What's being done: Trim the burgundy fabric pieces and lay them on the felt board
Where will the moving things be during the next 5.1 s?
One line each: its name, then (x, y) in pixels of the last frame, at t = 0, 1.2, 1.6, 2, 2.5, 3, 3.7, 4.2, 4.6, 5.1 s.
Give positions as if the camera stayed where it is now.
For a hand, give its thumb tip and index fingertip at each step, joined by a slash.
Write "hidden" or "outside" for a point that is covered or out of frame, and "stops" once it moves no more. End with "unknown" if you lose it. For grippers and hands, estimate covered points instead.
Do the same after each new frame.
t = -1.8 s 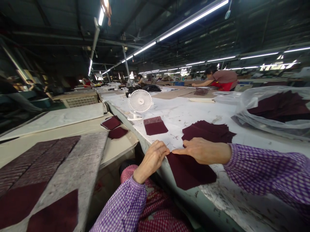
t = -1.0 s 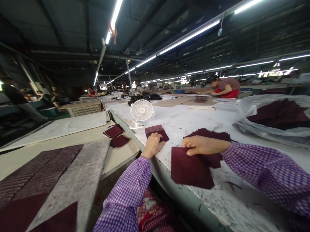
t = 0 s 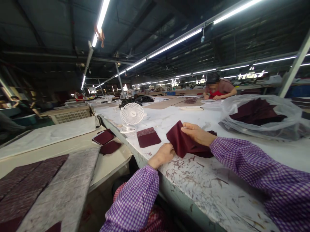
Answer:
burgundy fabric piece: (148, 137) (149, 136) (141, 134) (112, 143) (139, 150) (176, 159) (194, 179) (193, 174) stops
left hand: (175, 149)/(179, 148) (146, 138)/(147, 139) (134, 136)/(134, 134) (112, 138)/(111, 134) (138, 144)/(136, 146) (175, 167)/(178, 170) (176, 146)/(176, 150) (178, 157)/(184, 157) (179, 157)/(184, 157) (180, 157)/(183, 160)
right hand: (181, 128)/(182, 129) (163, 134)/(158, 135) (148, 139)/(150, 137) (155, 138)/(151, 133) (198, 154)/(186, 151) (187, 144)/(183, 145) (189, 161)/(178, 152) (191, 149)/(188, 152) (193, 153)/(191, 154) (191, 155)/(192, 158)

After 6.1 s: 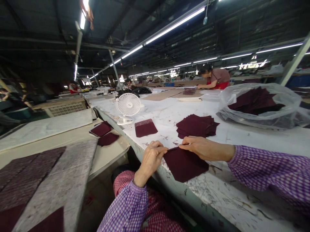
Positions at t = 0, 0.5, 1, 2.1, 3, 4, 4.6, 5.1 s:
burgundy fabric piece: (146, 128) (146, 128) (146, 128) (149, 127) hidden (154, 146) (184, 164) (184, 165)
left hand: (166, 150)/(170, 151) (164, 151)/(167, 153) (151, 141)/(153, 139) (148, 131)/(150, 132) unknown
right hand: (192, 148)/(181, 151) (187, 149)/(170, 150) (180, 148)/(175, 146) (178, 127)/(174, 125) (151, 132)/(151, 132) (154, 125)/(153, 134) (181, 150)/(170, 138) (189, 141)/(186, 142)

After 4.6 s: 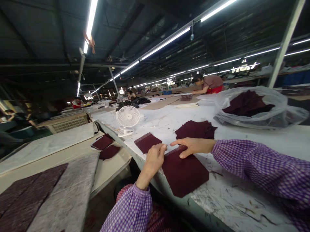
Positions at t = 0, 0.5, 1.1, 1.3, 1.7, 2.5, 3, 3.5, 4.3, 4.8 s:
burgundy fabric piece: (185, 172) (186, 173) (186, 173) (187, 173) (188, 172) (185, 173) (184, 174) (183, 139) hidden hidden
burgundy fabric piece: (147, 142) (147, 142) (147, 142) (147, 142) (147, 142) (147, 142) (147, 142) (147, 142) (153, 145) (153, 141)
left hand: (166, 145)/(169, 148) (175, 156)/(180, 154) (174, 155)/(180, 155) (173, 155)/(182, 154) (173, 156)/(182, 158) (165, 160)/(168, 161) (156, 161)/(159, 164) (157, 148)/(155, 146) (152, 146)/(154, 147) (159, 146)/(158, 148)
right hand: (181, 158)/(170, 146) (188, 147)/(185, 149) (186, 150)/(187, 153) (186, 151)/(188, 154) (189, 151)/(187, 152) (188, 155)/(175, 158) (178, 156)/(165, 158) (187, 131)/(186, 130) (157, 143)/(156, 143) (157, 136)/(157, 137)

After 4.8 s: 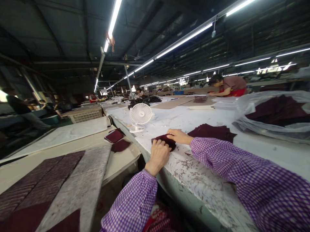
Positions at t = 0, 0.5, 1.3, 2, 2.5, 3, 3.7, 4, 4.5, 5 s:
burgundy fabric piece: (165, 141) (174, 135) (170, 140) (171, 157) (200, 132) (194, 150) (185, 178) (183, 178) (193, 179) (194, 173)
burgundy fabric piece: hidden hidden hidden hidden (157, 151) (168, 147) (165, 147) stops
left hand: (170, 147)/(169, 149) (164, 149)/(165, 151) (165, 133)/(166, 136) (172, 147)/(169, 147) (153, 136)/(153, 141) (160, 139)/(155, 133) (173, 159)/(171, 152) (175, 162)/(177, 154) (185, 155)/(187, 154) (185, 155)/(188, 157)

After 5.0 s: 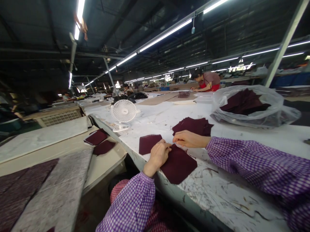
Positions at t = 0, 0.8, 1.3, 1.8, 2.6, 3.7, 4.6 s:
burgundy fabric piece: (178, 164) (178, 165) (180, 165) (178, 165) (177, 167) (191, 130) hidden
burgundy fabric piece: (149, 143) (149, 143) (149, 143) (149, 143) (149, 143) (168, 160) (169, 166)
left hand: (170, 149)/(173, 150) (167, 149)/(172, 151) (167, 149)/(172, 152) (159, 154)/(163, 156) (149, 153)/(152, 156) (169, 167)/(170, 171) (164, 150)/(161, 149)
right hand: (178, 142)/(175, 144) (176, 145)/(176, 147) (178, 144)/(173, 147) (179, 149)/(170, 151) (172, 152)/(157, 156) (193, 122)/(190, 121) (175, 149)/(166, 140)

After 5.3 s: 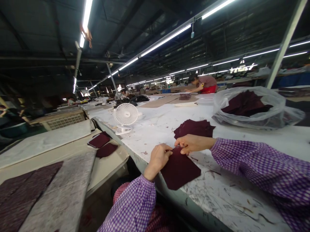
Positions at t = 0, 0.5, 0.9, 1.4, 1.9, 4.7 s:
left hand: (171, 152)/(174, 151) (171, 153)/(175, 152) (171, 153)/(176, 152) (171, 152)/(178, 153) (165, 155)/(171, 156) (25, 208)/(18, 207)
right hand: (181, 151)/(175, 147) (183, 146)/(181, 148) (182, 148)/(182, 149) (183, 150)/(183, 151) (180, 152)/(175, 155) unknown

